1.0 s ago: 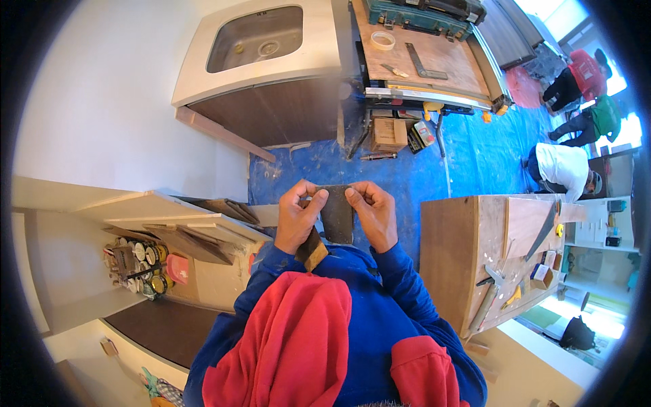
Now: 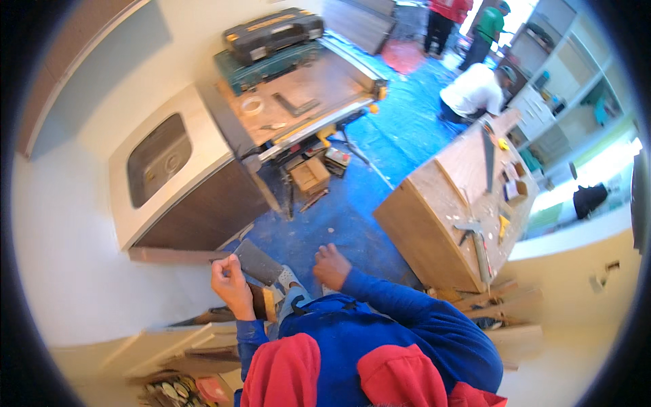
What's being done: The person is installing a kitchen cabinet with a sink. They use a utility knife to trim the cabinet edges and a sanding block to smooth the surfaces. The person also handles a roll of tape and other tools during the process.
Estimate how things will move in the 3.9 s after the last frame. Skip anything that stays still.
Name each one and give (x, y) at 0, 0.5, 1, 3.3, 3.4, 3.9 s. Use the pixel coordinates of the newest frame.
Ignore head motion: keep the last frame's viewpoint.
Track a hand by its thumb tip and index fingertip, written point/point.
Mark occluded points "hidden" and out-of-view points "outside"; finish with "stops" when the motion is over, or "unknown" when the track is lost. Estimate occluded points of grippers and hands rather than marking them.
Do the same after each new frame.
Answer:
dark gray sandpaper sheet: (258, 261) (265, 273) (299, 275) (201, 303) (187, 286) (141, 248)
flat brush with yellow bristles: (260, 301) (265, 311) (288, 311) (241, 354) (239, 359) (247, 368)
left hand: (232, 255)/(233, 260) (246, 263)/(246, 266) (292, 261)/(284, 265) (202, 319)/(211, 316) (197, 343)/(210, 333) (231, 376)/(235, 366)
right hand: (308, 280)/(307, 263) (301, 267)/(297, 252) (303, 258)/(304, 254) (201, 306)/(206, 307) (188, 293)/(194, 296) (144, 257)/(149, 253)

